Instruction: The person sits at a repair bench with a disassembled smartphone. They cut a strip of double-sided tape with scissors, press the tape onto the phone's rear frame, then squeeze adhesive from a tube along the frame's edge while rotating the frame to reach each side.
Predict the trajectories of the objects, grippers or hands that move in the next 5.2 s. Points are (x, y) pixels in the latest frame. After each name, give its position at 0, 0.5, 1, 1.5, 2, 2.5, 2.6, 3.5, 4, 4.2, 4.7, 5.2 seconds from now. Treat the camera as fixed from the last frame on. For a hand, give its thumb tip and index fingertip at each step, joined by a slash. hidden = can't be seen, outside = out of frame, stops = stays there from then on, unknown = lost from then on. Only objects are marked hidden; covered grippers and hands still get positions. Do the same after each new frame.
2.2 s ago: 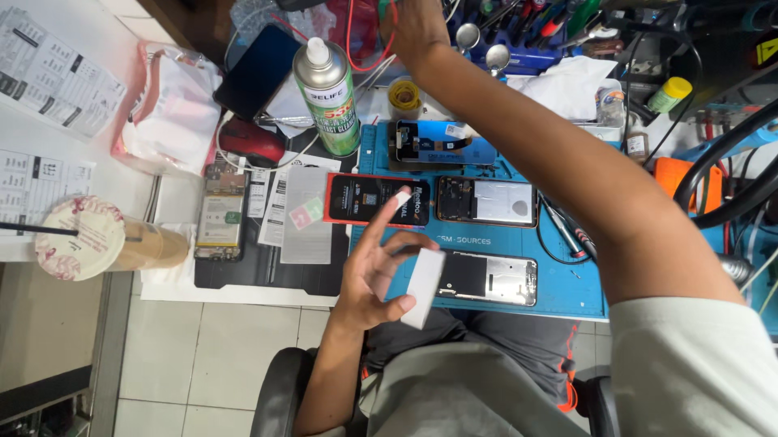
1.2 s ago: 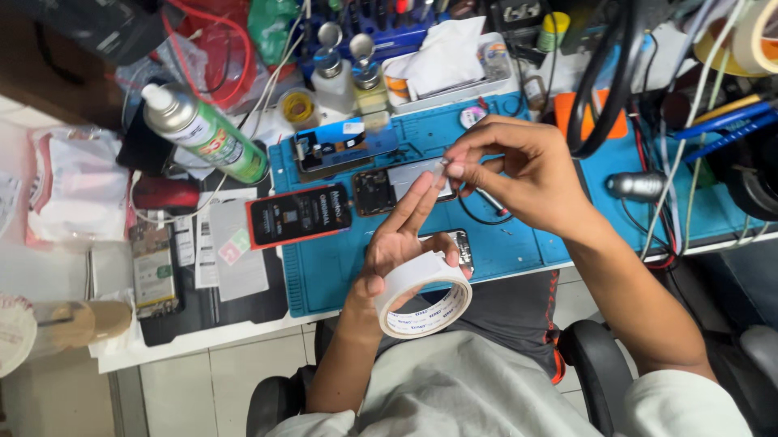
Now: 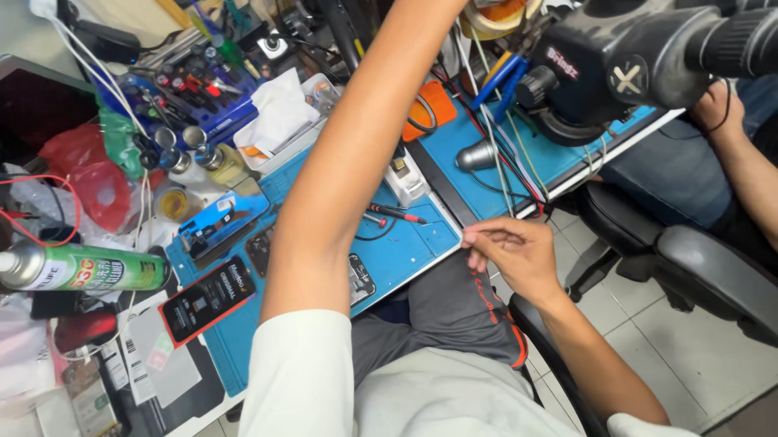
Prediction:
small white tape strip: (466, 240) (396, 218) (169, 295) (159, 269) (193, 257) (239, 238) (235, 238) (199, 246) (188, 248) (193, 248) (197, 229) (200, 239)
black and silver phone frame: (355, 279) (355, 279) (355, 279) (355, 279) (355, 279) (333, 281) (314, 289) (314, 239) (313, 230) (312, 232) (309, 229) (297, 229)
left hand: (498, 84)/(516, 30) (356, 147)/(359, 117) (161, 305)/(163, 298) (152, 274)/(154, 271) (194, 273)/(161, 246) (197, 302)/(129, 259) (158, 298)/(110, 254) (96, 259)/(130, 209) (88, 258)/(117, 208) (91, 256)/(120, 210) (107, 245)/(134, 199) (98, 248)/(126, 203)
right hand: (474, 237)/(468, 230) (405, 211)/(401, 203) (246, 216)/(248, 208) (168, 265)/(165, 259) (200, 250)/(199, 248) (241, 233)/(243, 232) (237, 235)/(239, 235) (201, 245)/(208, 244) (189, 247)/(198, 246) (196, 247)/(200, 246) (199, 230)/(201, 227) (205, 241)/(204, 236)

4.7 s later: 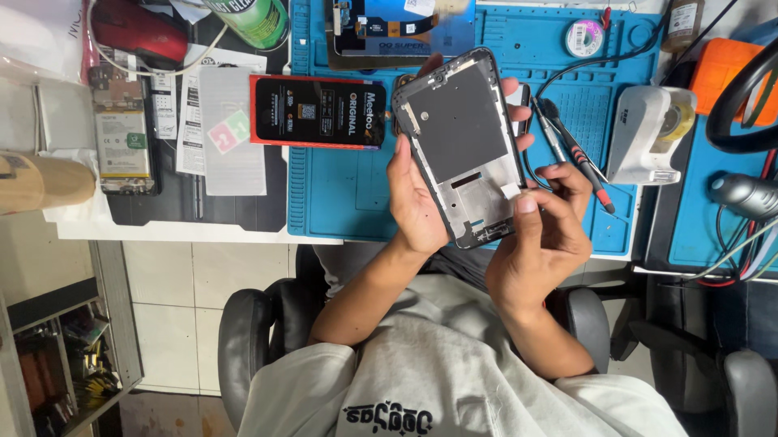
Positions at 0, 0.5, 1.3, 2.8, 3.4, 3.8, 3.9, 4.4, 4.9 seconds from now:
small white tape strip: (512, 191) (487, 191) (495, 169) (480, 158) (482, 156) stops
left hand: (396, 132)/(461, 77) (380, 127)/(451, 78) (413, 136)/(484, 89) (457, 157)/(474, 97) (476, 149)/(481, 94) (479, 151)/(482, 93) (477, 152)/(480, 94) (478, 153)/(480, 95) (483, 147)/(484, 90)
right hand: (517, 197)/(520, 194) (491, 199)/(498, 196) (497, 179)/(505, 173) (487, 171)/(495, 165) stops

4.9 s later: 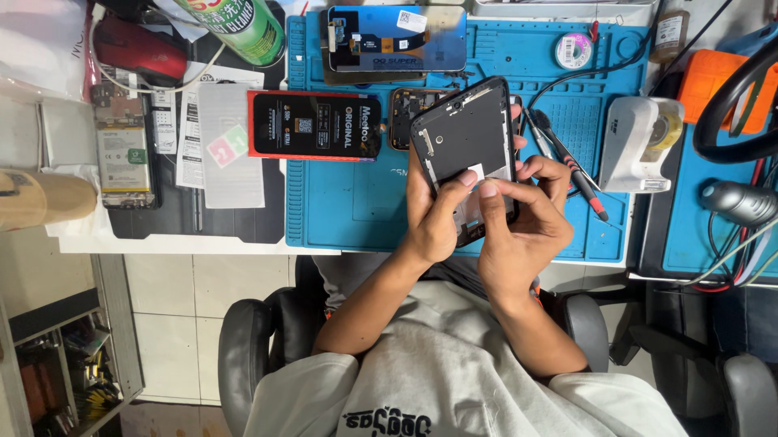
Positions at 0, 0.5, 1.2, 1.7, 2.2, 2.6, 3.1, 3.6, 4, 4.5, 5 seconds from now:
small white tape strip: (477, 172) (475, 169) (476, 167) (475, 169) (474, 168) (460, 163) (460, 196) (458, 198) (449, 210) (427, 296) (354, 356)
black and silver phone frame: (468, 163) (467, 160) (469, 159) (468, 163) (467, 161) (454, 159) (450, 186) (453, 197) (441, 211) (420, 316) (354, 370)
left hand: (475, 168)/(475, 114) (476, 164)/(472, 114) (478, 161)/(475, 115) (476, 164)/(474, 112) (480, 163)/(474, 115) (475, 169)/(461, 106) (463, 185)/(464, 136) (470, 213)/(465, 145) (467, 232)/(455, 168) (441, 324)/(425, 264) (319, 366)/(344, 317)
right hand: (481, 187)/(490, 182) (480, 183)/(490, 180) (480, 183)/(490, 179) (478, 185)/(490, 180) (477, 185)/(491, 187) (501, 184)/(527, 165) (497, 214)/(518, 192) (499, 216)/(516, 198) (488, 234)/(500, 220) (461, 337)/(467, 319) (599, 426)/(607, 413)

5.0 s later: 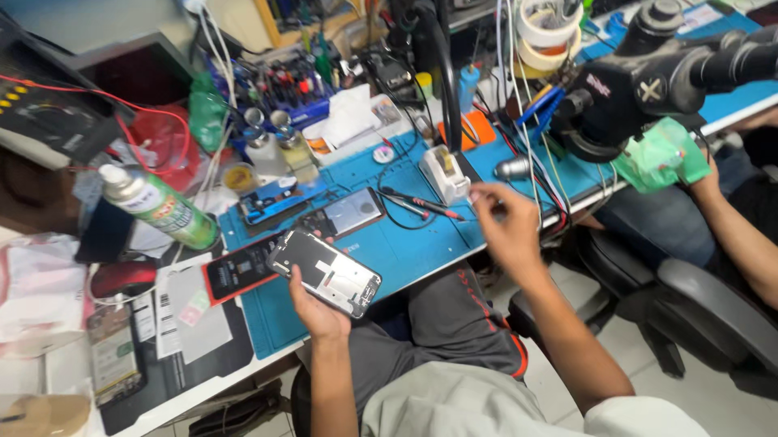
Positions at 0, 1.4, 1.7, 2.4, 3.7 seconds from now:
small white tape strip: (323, 267) (301, 257) (302, 245) hidden (343, 224)
black and silver phone frame: (327, 273) (298, 261) (299, 249) (308, 242) (346, 227)
left hand: (296, 267)/(302, 236) (276, 251)/(285, 228) (280, 239)/(281, 221) (289, 239)/(282, 229) (345, 256)/(304, 222)

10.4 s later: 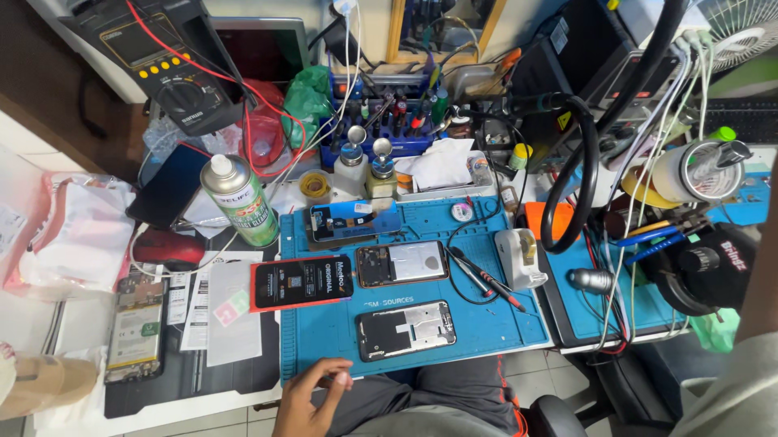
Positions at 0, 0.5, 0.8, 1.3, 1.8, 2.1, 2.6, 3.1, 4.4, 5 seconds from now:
small white tape strip: (402, 328) (402, 328) (402, 328) (402, 328) (430, 299) (456, 306) (482, 310) (483, 319) (459, 302) (459, 308)
black and silver phone frame: (406, 330) (406, 330) (406, 330) (406, 330) (431, 303) (456, 314) (484, 319) (474, 325) (453, 306) (450, 312)
left hand: (342, 373)/(348, 366) (359, 355)/(358, 344) (384, 369)/(376, 335) (394, 365)/(372, 304) (420, 321)/(398, 264) (444, 329)/(379, 253) (465, 344)/(392, 248) (462, 343)/(395, 250) (435, 310)/(384, 234) (429, 315)/(385, 237)

